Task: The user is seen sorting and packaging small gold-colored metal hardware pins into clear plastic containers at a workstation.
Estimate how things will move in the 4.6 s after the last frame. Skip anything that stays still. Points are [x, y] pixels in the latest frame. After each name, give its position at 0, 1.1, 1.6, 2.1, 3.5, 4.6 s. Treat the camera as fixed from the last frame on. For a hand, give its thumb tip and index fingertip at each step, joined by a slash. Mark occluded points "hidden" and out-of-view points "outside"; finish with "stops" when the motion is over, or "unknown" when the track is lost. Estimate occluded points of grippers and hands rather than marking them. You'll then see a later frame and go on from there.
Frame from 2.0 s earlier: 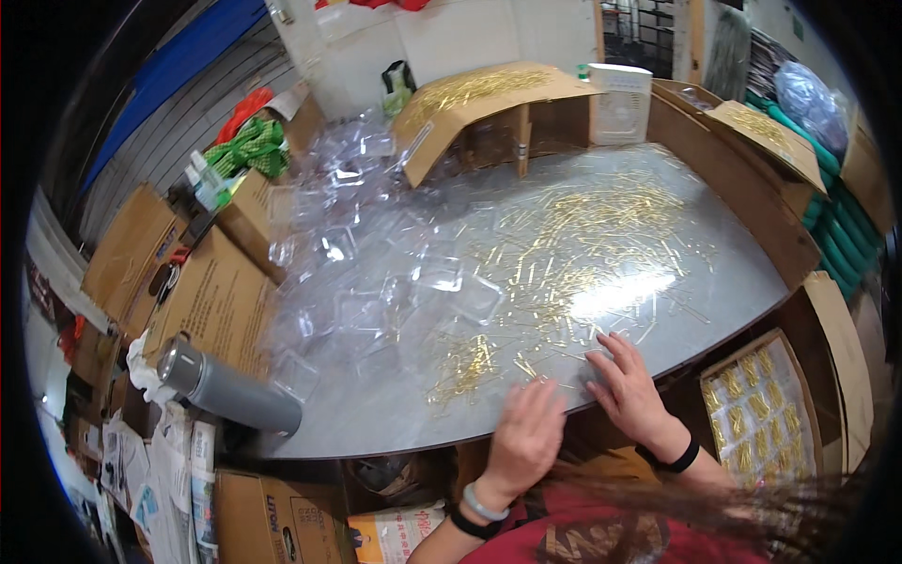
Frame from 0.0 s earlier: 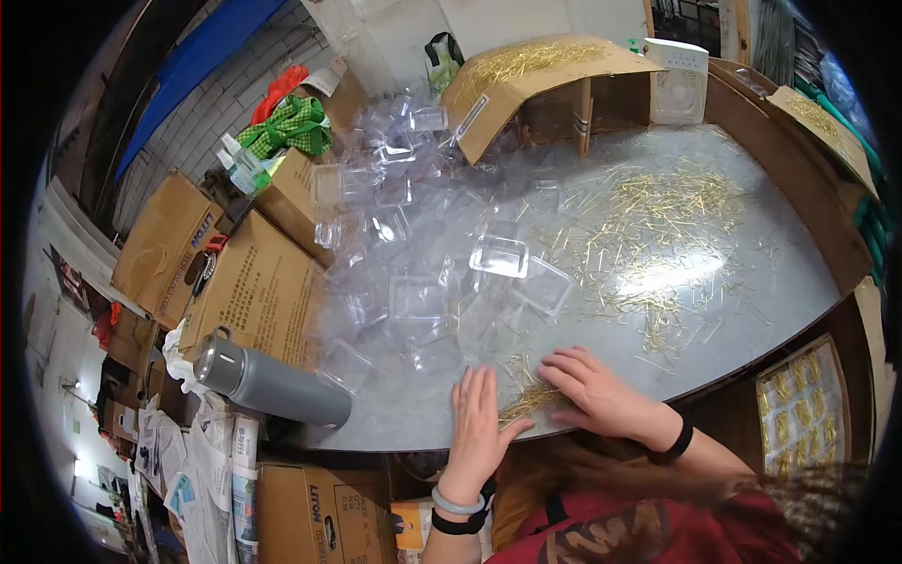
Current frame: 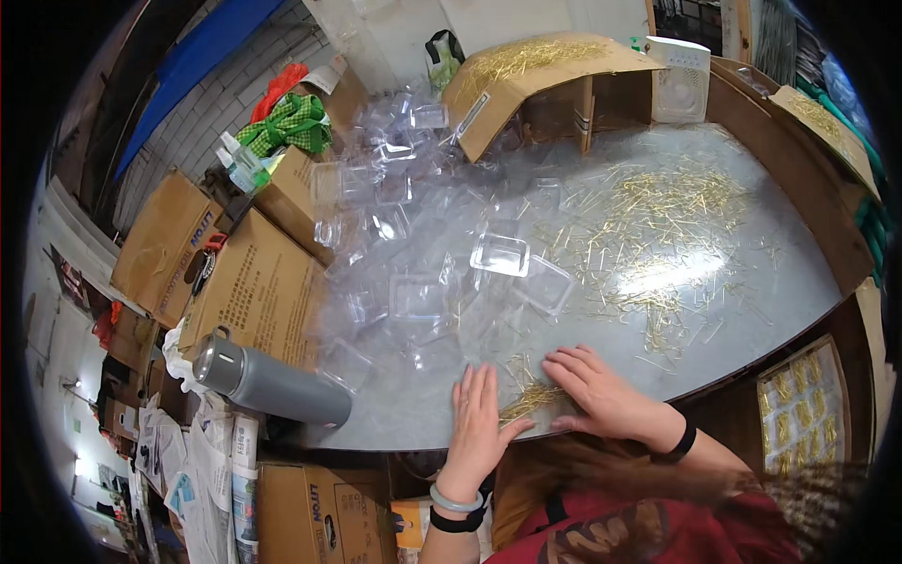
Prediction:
small bunch of gold pins: [526, 399] [537, 387] stops
left hand: [529, 419]/[491, 368] [534, 407]/[520, 366] [529, 405]/[518, 365] [530, 402]/[517, 365] [530, 393]/[518, 361] [543, 398]/[518, 362]
right hand: [560, 407]/[548, 365] [560, 384]/[550, 359] [557, 387]/[548, 360] [557, 383]/[548, 356] [577, 473]/[571, 467] [567, 399]/[560, 391]

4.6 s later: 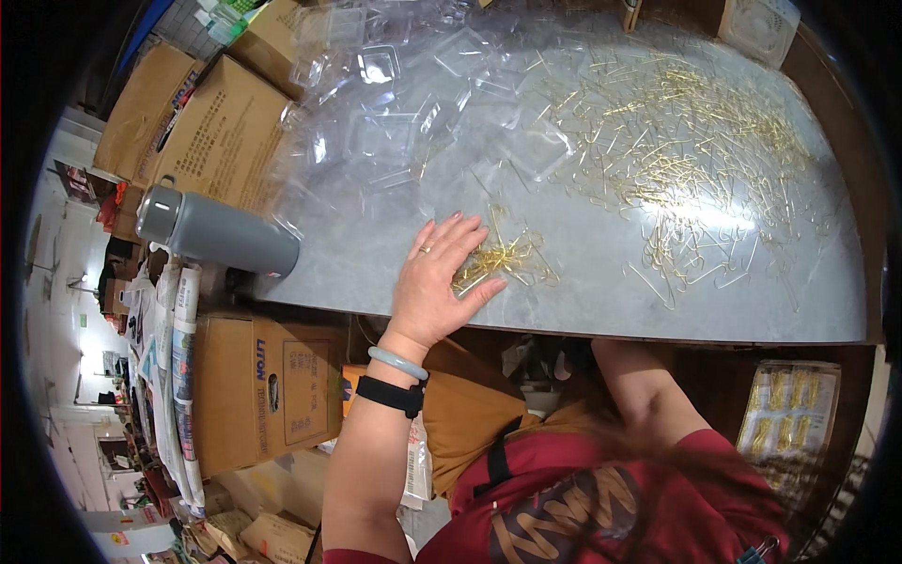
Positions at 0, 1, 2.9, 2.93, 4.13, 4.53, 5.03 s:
small bunch of gold pins: [496, 259] [502, 257] [506, 249] [504, 248] [507, 265] [500, 283] [491, 283]
left hand: [502, 282]/[482, 231] [500, 279]/[485, 233] [508, 267]/[487, 224] [508, 267]/[487, 225] [508, 305]/[492, 236] [510, 309]/[497, 235] [496, 300]/[488, 253]
right hand: [547, 294]/[542, 282] [577, 290]/[574, 278] [610, 281]/[610, 270] [608, 280]/[609, 270] [529, 307]/[537, 250] [518, 308]/[513, 246] [520, 303]/[502, 252]

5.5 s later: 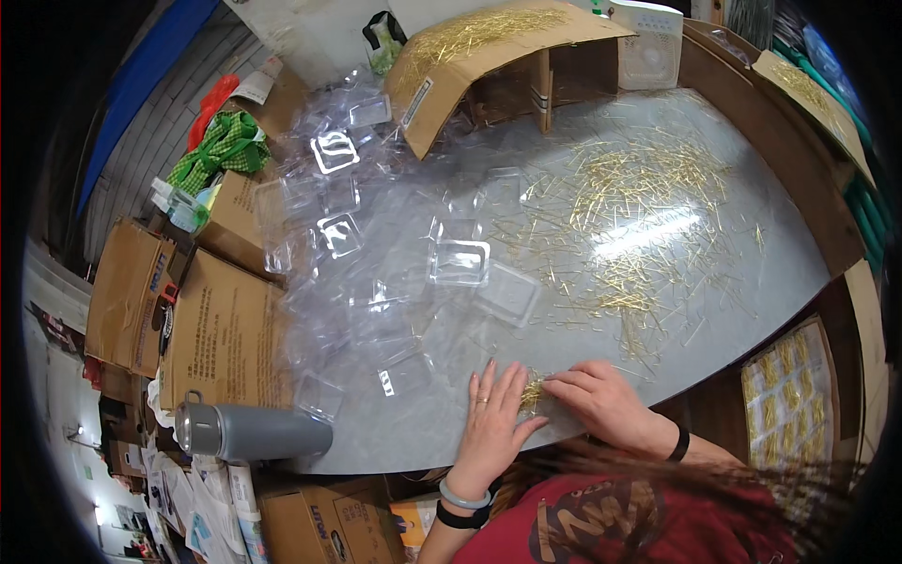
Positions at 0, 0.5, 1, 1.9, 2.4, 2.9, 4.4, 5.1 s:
small bunch of gold pins: [531, 393] [535, 394] [531, 406] [534, 400] [535, 398] [542, 415] [531, 407] [542, 402]
left hand: [540, 420]/[520, 371] [541, 417]/[522, 376] [536, 428]/[517, 372] [523, 425]/[509, 382] [532, 434]/[512, 380] [542, 420]/[535, 377] [528, 432]/[516, 397] [544, 420]/[536, 385]
right hand: [567, 411]/[550, 381] [571, 430]/[555, 402] [559, 422]/[538, 377] [566, 418]/[541, 374] [564, 417]/[541, 374] [559, 424]/[538, 370] [563, 413]/[538, 388] [575, 411]/[552, 388]

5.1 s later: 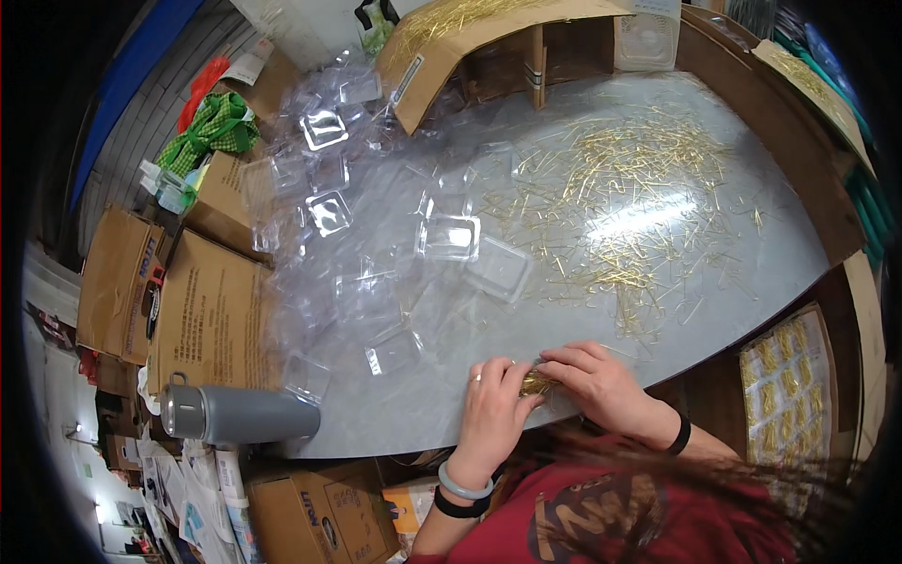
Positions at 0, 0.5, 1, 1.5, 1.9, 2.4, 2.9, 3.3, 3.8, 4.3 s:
small bunch of gold pins: [534, 382] [536, 394] [530, 381] [526, 385] [524, 367] [527, 366] [521, 377] [507, 460] [521, 404] [536, 376]
clear plastic blister tray: [499, 268] [499, 268] [499, 266] [485, 268] [460, 399] [473, 425] [515, 473] [507, 461] [520, 406] [539, 373]
left hand: [536, 401]/[527, 365] [533, 407]/[514, 353] [503, 299]/[479, 246] [507, 280]/[485, 225] [444, 395]/[450, 356] [442, 414]/[468, 382] [495, 462]/[512, 450] [514, 476]/[505, 435] [539, 430]/[501, 375] [552, 405]/[510, 355]
right hand: [568, 391]/[544, 367] [557, 394]/[534, 369] [570, 390]/[543, 361] [569, 387]/[543, 367] [557, 380]/[547, 364] [555, 384]/[547, 365] [557, 384]/[539, 368] [548, 459]/[519, 447] [560, 397]/[533, 384] [565, 378]/[562, 339]

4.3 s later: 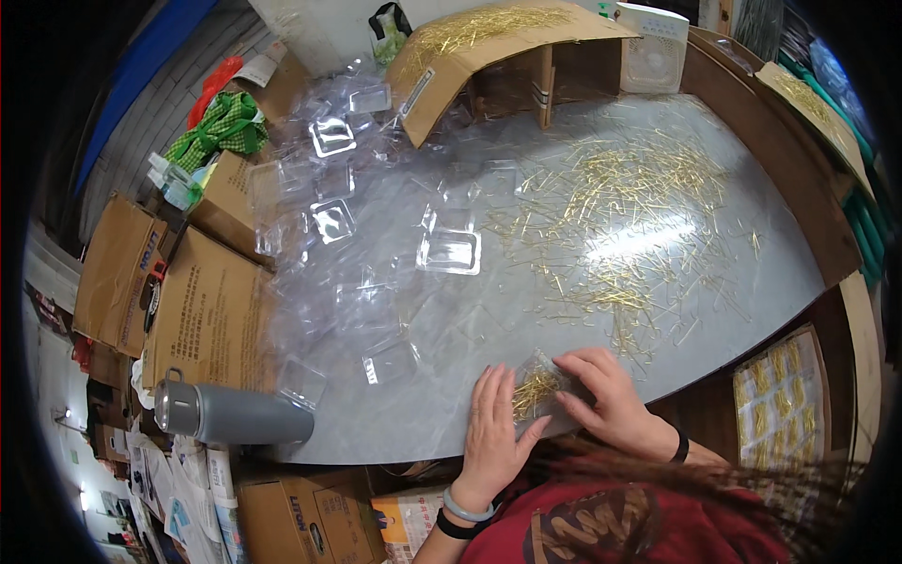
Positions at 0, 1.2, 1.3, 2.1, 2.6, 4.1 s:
left hand: [546, 421]/[507, 371] [544, 422]/[516, 375] [543, 422]/[516, 375] [544, 419]/[518, 375] [544, 421]/[517, 374] [548, 426]/[521, 384]
right hand: [560, 394]/[559, 357] [563, 367]/[565, 365] [563, 367]/[564, 367] [589, 394]/[590, 388] [553, 406]/[547, 380] [558, 404]/[556, 377]

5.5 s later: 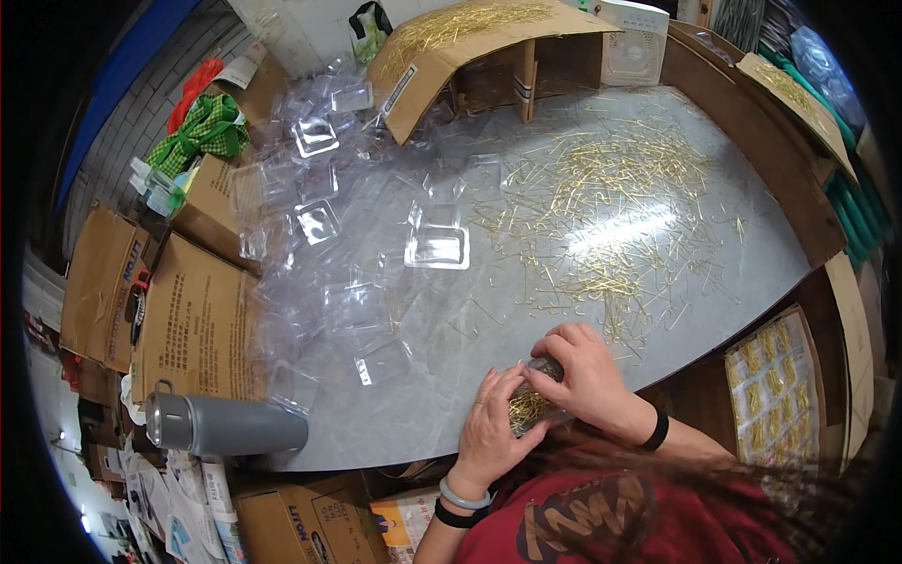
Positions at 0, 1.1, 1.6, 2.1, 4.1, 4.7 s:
right hand: [535, 370]/[539, 354] [553, 363]/[555, 350] [553, 380]/[545, 365] [566, 375]/[555, 359] [549, 381]/[546, 361] [545, 367]/[549, 360]

